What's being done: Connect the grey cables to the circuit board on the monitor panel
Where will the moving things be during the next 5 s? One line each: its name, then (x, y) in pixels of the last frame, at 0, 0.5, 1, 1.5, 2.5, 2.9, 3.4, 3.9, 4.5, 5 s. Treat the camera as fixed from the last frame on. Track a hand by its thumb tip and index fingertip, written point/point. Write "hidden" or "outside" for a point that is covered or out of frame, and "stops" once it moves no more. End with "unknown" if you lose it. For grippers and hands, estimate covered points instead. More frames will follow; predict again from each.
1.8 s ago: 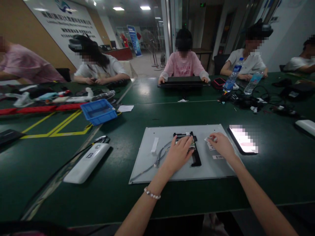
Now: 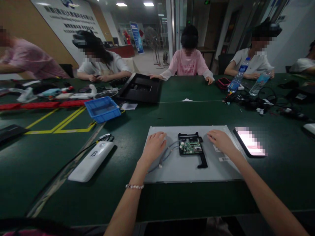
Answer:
small white tape piece: (202, 134) (209, 134) (209, 134) (209, 134) hidden hidden hidden hidden (183, 134) (184, 133)
left hand: (166, 141)/(168, 135) (182, 139)/(182, 131) (188, 144)/(185, 132) (189, 153)/(185, 131) (187, 155)/(182, 131) (187, 155)/(182, 131) (187, 154)/(182, 131) (187, 154)/(183, 131) (188, 155)/(183, 131) (191, 155)/(189, 131)
right hand: (210, 136)/(207, 135) (214, 141)/(210, 138) (217, 139)/(215, 139) (216, 137)/(215, 136) (198, 131)/(195, 129) (190, 134)/(188, 134) (191, 136)/(188, 136) (191, 134)/(189, 135) (187, 135)/(183, 134) (218, 140)/(211, 135)

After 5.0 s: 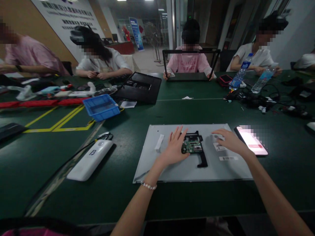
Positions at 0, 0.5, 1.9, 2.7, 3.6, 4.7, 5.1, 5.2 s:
long white tape strip: (159, 142) (159, 142) (159, 142) (159, 142) (161, 141) (166, 150) stops
short white tape strip: (217, 138) (214, 142) (203, 146) stops
left hand: (190, 155)/(189, 130) (200, 156)/(203, 143) (200, 154)/(203, 147) (184, 138)/(186, 132) (161, 137)/(164, 135) (165, 151)/(167, 149) (167, 154)/(168, 148) (167, 154)/(168, 146)
right hand: (218, 139)/(211, 134) (216, 141)/(215, 140) (207, 148)/(204, 148) (210, 143)/(207, 142) (210, 143)/(207, 142) (174, 159)/(172, 159) (173, 165)/(170, 161) (171, 175)/(169, 160)

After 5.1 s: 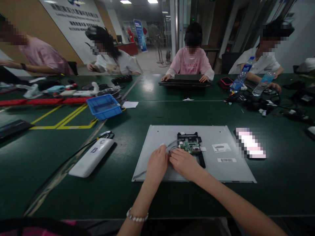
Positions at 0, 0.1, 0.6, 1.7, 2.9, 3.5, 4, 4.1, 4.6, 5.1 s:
long white tape strip: (167, 151) (167, 151) (167, 153) (162, 141) (158, 139) stops
small white tape piece: (182, 134) (182, 134) (182, 134) (182, 134) (182, 134) (182, 134) (194, 129) (196, 128) (205, 134) (205, 134)
short white tape strip: (203, 149) (203, 149) (203, 149) (216, 140) hidden hidden (216, 139) stops
left hand: (166, 154)/(167, 148) (165, 154)/(167, 147) (168, 157)/(167, 144) (160, 148)/(164, 147) (183, 142)/(181, 131) (183, 143)/(180, 132) (183, 143)/(180, 132) (183, 143)/(180, 131) (183, 142)/(178, 129) (183, 154)/(180, 130)
right hand: (171, 165)/(169, 161) (169, 174)/(168, 160) (186, 173)/(179, 160) (217, 142)/(217, 139) (216, 138)/(214, 137) (194, 136)/(190, 131) (189, 131)/(187, 132) (197, 130)/(194, 130) (217, 137)/(212, 133) (220, 138)/(216, 136)

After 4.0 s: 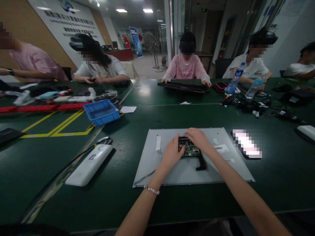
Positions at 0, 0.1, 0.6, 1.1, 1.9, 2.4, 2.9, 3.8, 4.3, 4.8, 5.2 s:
small white tape piece: (193, 132) (195, 131) (204, 136) (204, 136) (204, 136) (204, 135) (197, 135) (182, 135) stops
short white tape strip: (215, 141) (215, 141) (215, 141) (215, 141) (215, 141) (215, 141) (215, 141) (215, 141) (215, 141) (214, 143) (204, 148)
left hand: (184, 146)/(180, 135) (184, 146)/(180, 135) (184, 145)/(179, 132) (184, 157)/(181, 133) (184, 157)/(181, 134) (184, 158)/(180, 133) (183, 158)/(180, 134) (184, 158)/(180, 134) (184, 157)/(181, 134) (189, 157)/(189, 136) (199, 153)/(202, 145)
right hand: (188, 134)/(187, 135) (196, 133)/(194, 133) (216, 139)/(211, 135) (218, 139)/(215, 138) (208, 138)/(206, 138) (206, 136)/(205, 136) (187, 137)/(186, 139) (186, 138)/(183, 136) (218, 139)/(213, 134) (218, 142)/(216, 140) (208, 147)/(207, 146)

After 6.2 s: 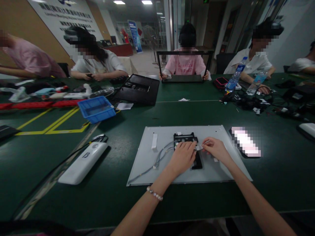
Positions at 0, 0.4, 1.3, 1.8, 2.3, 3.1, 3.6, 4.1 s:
short white tape strip: (199, 147) (200, 148) (199, 148) (200, 148) (200, 148) (200, 147) (204, 143) (210, 141)
left hand: (195, 152)/(198, 144) (196, 154)/(200, 148) (197, 154)/(199, 150) (185, 143)/(188, 135) (180, 135)/(180, 137) (179, 134)/(180, 136) (177, 130)/(177, 133) (176, 139)/(176, 130)
right hand: (202, 146)/(203, 144) (202, 146)/(202, 145) (202, 149)/(200, 148) (206, 143)/(203, 143) (207, 142)/(204, 143) (203, 147)/(200, 144) (207, 144)/(206, 144) (212, 142)/(211, 138)

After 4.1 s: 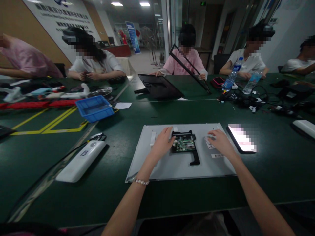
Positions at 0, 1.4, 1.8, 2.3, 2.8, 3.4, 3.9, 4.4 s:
small white tape piece: (175, 129) (175, 130) (174, 130) hidden hidden (200, 132) stops
left hand: (174, 136)/(174, 127) (178, 152)/(175, 129) stops
right hand: (209, 139)/(208, 135) (191, 132)/(187, 128) (175, 131)/(175, 130) (178, 128)/(177, 130) (202, 131)/(199, 132) (210, 140)/(205, 137) (211, 141)/(207, 138) (213, 137)/(210, 137)

